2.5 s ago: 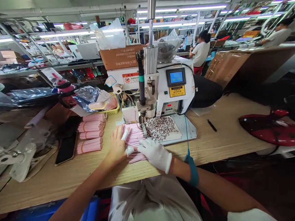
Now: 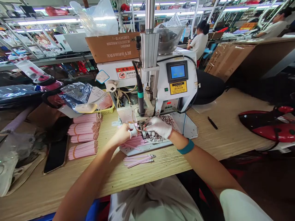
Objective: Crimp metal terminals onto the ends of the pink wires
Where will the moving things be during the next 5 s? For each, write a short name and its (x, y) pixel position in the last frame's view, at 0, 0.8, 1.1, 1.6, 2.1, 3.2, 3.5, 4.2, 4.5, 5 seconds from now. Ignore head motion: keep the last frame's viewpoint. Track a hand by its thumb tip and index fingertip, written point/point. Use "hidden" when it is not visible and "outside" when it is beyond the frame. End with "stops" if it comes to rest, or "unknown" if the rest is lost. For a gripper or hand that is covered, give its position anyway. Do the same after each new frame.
pink wire: (138, 131) (141, 151) hidden hidden hidden hidden hidden hidden hidden hidden
pink wire: hidden hidden hidden (137, 138) (137, 133) (139, 132) (139, 131) (133, 131) (133, 133) hidden
left hand: (136, 134)/(133, 135) (137, 146)/(139, 148) (132, 142)/(136, 144) (133, 141)/(135, 145) (138, 133)/(137, 136) (140, 133)/(137, 135) (138, 134)/(136, 135) (131, 137)/(131, 138) (131, 139)/(132, 137) (129, 141)/(135, 139)
right hand: (144, 130)/(144, 127) (152, 122)/(151, 123) (148, 125)/(146, 125) (151, 126)/(150, 126) (145, 130)/(144, 127) (144, 130)/(144, 126) (144, 130)/(144, 126) (149, 128)/(151, 123) (160, 138)/(160, 133) (154, 130)/(152, 131)

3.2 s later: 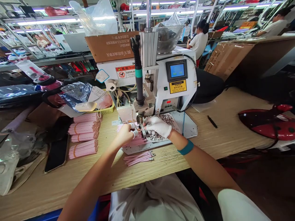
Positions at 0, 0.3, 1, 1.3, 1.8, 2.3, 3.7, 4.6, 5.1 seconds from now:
pink wire: (139, 131) (139, 130) (133, 130) (133, 132) hidden hidden hidden hidden hidden
pink wire: hidden hidden hidden hidden hidden (144, 142) (138, 130) stops
left hand: (140, 132)/(137, 134) (138, 133)/(136, 134) (131, 136)/(131, 137) (131, 138)/(132, 136) (129, 140)/(135, 138) (140, 143)/(141, 144) (140, 132)/(136, 136) (136, 133)/(132, 135) (138, 133)/(133, 135)
right hand: (143, 129)/(144, 125) (144, 129)/(144, 125) (149, 126)/(150, 122) (160, 136)/(160, 132) (154, 129)/(152, 130) (152, 124)/(152, 125) (143, 129)/(144, 126) (144, 129)/(144, 125) (144, 129)/(145, 123)

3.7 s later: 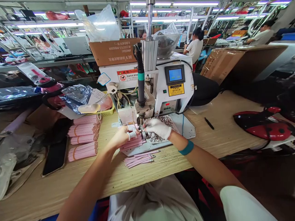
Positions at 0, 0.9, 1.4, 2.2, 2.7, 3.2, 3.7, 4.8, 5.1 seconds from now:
pink wire: (138, 132) (139, 131) (139, 130) (147, 153) hidden hidden hidden hidden hidden
pink wire: hidden hidden hidden hidden hidden (139, 143) (135, 133) (138, 131) (137, 131)
left hand: (140, 134)/(136, 137) (136, 135)/(132, 136) (139, 134)/(133, 137) (130, 141)/(134, 143) (132, 138)/(135, 140) (134, 148)/(139, 149) (137, 134)/(135, 137) (140, 133)/(133, 136) (141, 133)/(135, 136)
right hand: (143, 130)/(144, 127) (144, 130)/(144, 127) (144, 130)/(145, 125) (153, 135)/(151, 136) (151, 127)/(150, 127) (150, 128)/(150, 128) (148, 129)/(147, 127) (144, 131)/(145, 128) (144, 130)/(144, 127)

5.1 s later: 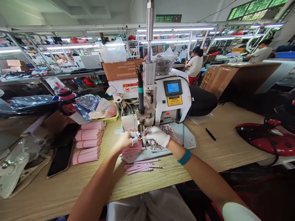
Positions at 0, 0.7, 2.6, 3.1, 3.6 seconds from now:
left hand: (142, 140)/(136, 142) (139, 141)/(136, 142) (129, 147)/(133, 149) unknown
right hand: (144, 138)/(145, 135) (145, 138)/(145, 134) (154, 142)/(152, 144) (155, 142)/(153, 139) (154, 136)/(152, 136)

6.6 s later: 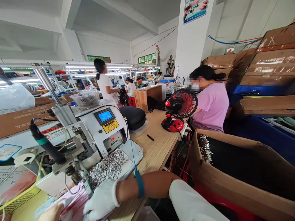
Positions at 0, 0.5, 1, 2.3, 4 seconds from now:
bunch of pink wires: (75, 204) (64, 210) (61, 211) (64, 209) (65, 212)
right hand: outside/(87, 215) outside/(85, 213) (86, 210)/(85, 213) (77, 190)/(83, 190) (84, 188)/(87, 187)

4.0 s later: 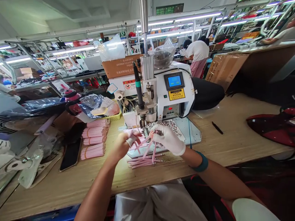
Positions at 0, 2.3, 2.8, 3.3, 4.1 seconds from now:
right hand: (150, 135)/(151, 136) (147, 145)/(148, 147) (146, 144)/(147, 144) stops

